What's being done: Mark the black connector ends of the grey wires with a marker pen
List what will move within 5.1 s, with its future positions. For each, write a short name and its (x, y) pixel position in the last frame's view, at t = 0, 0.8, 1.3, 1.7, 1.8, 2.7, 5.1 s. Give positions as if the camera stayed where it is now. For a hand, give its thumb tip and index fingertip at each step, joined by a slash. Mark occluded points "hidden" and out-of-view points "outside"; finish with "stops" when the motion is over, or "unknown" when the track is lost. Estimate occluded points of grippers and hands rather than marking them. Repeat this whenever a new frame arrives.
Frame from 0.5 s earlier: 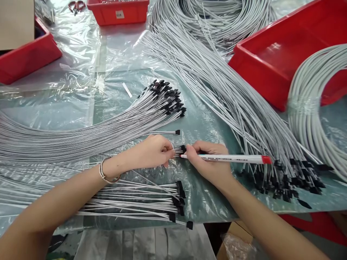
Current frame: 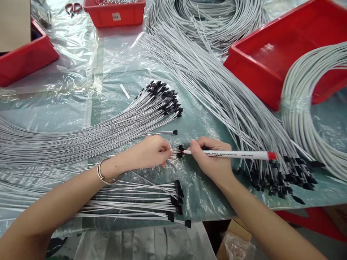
white marker pen with red end: (229, 154) (228, 153) (227, 152) (225, 150) (224, 151) (232, 145) hidden
bundle of grey wires with black connectors: (120, 199) (120, 199) (120, 199) (120, 199) (120, 199) (120, 199) (168, 193)
left hand: (178, 154)/(167, 164) (177, 154)/(167, 164) (178, 154)/(166, 165) (177, 154)/(166, 165) (177, 154)/(165, 165) (176, 155)/(165, 165) (91, 226)/(94, 221)
right hand: (191, 141)/(195, 156) (189, 141)/(197, 156) (190, 141)/(198, 156) (188, 140)/(195, 154) (187, 140)/(195, 154) (194, 134)/(195, 149) unknown

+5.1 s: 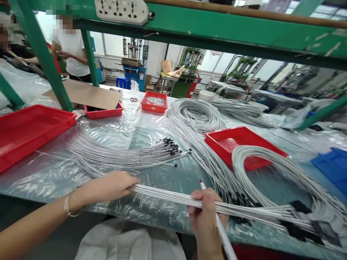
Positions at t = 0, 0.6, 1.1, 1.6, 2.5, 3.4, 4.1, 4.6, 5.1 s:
white marker pen with red end: (220, 227) (285, 207) (224, 145) (248, 163) (197, 175) (202, 172) (191, 179) (190, 180) (199, 176)
bundle of grey wires with black connectors: (171, 196) (211, 164) (208, 145) hidden hidden hidden hidden hidden hidden
small bunch of grey wires with black connectors: hidden hidden hidden hidden (152, 173) (158, 171) stops
left hand: (131, 189)/(132, 189) (141, 125)/(137, 128) (158, 136)/(161, 127) (183, 150)/(180, 151) (186, 174)/(179, 180) (161, 174)/(153, 177) (162, 176)/(151, 174) (161, 176)/(151, 176) (161, 174)/(153, 180)
right hand: (209, 192)/(196, 201) (256, 171)/(247, 174) (215, 149)/(215, 151) (243, 151)/(235, 149) (181, 157)/(175, 154) (189, 161)/(181, 163) (172, 173)/(174, 183) (171, 174)/(175, 184) (181, 169)/(179, 177)

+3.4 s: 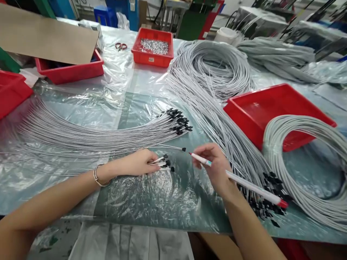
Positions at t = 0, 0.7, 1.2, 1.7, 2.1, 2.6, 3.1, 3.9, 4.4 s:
white marker pen with red end: (237, 179) (206, 175) (205, 176) (222, 174) (207, 177) (199, 178) (198, 178) (223, 170) (219, 172)
small bunch of grey wires with black connectors: (158, 162) (160, 162) (159, 163) (159, 165) (159, 167) (159, 167) (159, 166) (162, 171) (160, 166)
left hand: (163, 168)/(151, 171) (163, 167)/(149, 167) (162, 167)/(149, 169) (162, 168)/(151, 177) (164, 172)/(152, 173) (162, 172)/(150, 171) (161, 171)/(150, 171) (165, 172)/(148, 174) (168, 167)/(157, 170)
right hand: (214, 158)/(195, 154) (177, 164)/(180, 176) (177, 165)/(181, 178) (192, 160)/(187, 170) (178, 166)/(181, 177) (172, 166)/(177, 178) (171, 167)/(177, 177) (201, 156)/(200, 167) (195, 157)/(193, 170)

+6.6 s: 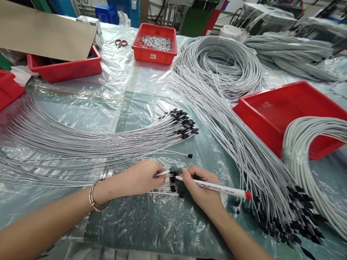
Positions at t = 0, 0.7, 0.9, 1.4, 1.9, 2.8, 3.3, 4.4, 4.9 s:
white marker pen with red end: (214, 186) (211, 186) (216, 182) (233, 184) (231, 187) (212, 178) (202, 179) (206, 176) (215, 172)
left hand: (165, 176)/(151, 178) (165, 177)/(151, 180) (167, 177)/(150, 181) (168, 176)/(151, 183) (172, 180)/(155, 180) (167, 176)/(157, 179) stops
right hand: (183, 170)/(188, 185) (181, 170)/(185, 184) (186, 166)/(189, 182) (201, 164)/(201, 181) (198, 164)/(197, 180) (182, 161)/(181, 176) (175, 166)/(181, 179) (178, 165)/(183, 179) (184, 160)/(187, 175)

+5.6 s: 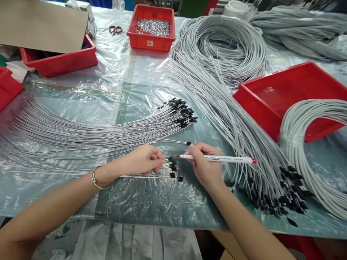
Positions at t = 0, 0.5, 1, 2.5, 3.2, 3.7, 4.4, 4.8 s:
white marker pen with red end: (217, 158) (202, 161) (202, 161) (260, 150) (280, 155) (281, 165) (232, 164) (228, 161)
small bunch of grey wires with black connectors: (163, 168) (161, 170) (161, 171) (132, 189) stops
small bunch of grey wires with black connectors: hidden hidden hidden hidden (181, 143) (191, 159) (186, 148) (183, 145)
left hand: (169, 162)/(165, 166) (167, 161)/(160, 166) (166, 162)/(160, 167) (174, 139)/(168, 132) (182, 144)/(169, 146) (196, 167)/(180, 171) (194, 150)/(177, 155) (191, 152)/(174, 153)
right hand: (189, 145)/(189, 159) (175, 151)/(179, 164) (174, 154)/(180, 166) (236, 130)/(233, 147) (269, 127)/(251, 137) (287, 133)/(248, 134) (207, 142)/(195, 150) (197, 144)/(192, 148)

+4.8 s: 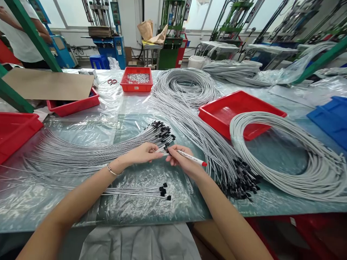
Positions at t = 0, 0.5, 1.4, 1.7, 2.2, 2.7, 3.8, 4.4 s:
white marker pen with red end: (190, 157) (185, 164) (193, 158) (188, 157) (183, 161) (183, 161) (183, 161) (205, 149)
small bunch of grey wires with black connectors: (161, 151) (157, 154) (156, 155) (156, 158) stops
left hand: (166, 155)/(157, 159) (161, 158)/(154, 166) (159, 161)/(152, 166) (158, 163)/(150, 169) (158, 163)/(150, 168) (157, 163)/(150, 168) (157, 163)/(149, 168) (161, 163)/(148, 169)
right hand: (168, 148)/(168, 153) (164, 155)/(163, 152) (176, 144)/(170, 147) (170, 151)/(171, 160) (164, 157)/(170, 166) (164, 158)/(170, 167) (165, 156)/(170, 164) (190, 139)/(191, 149)

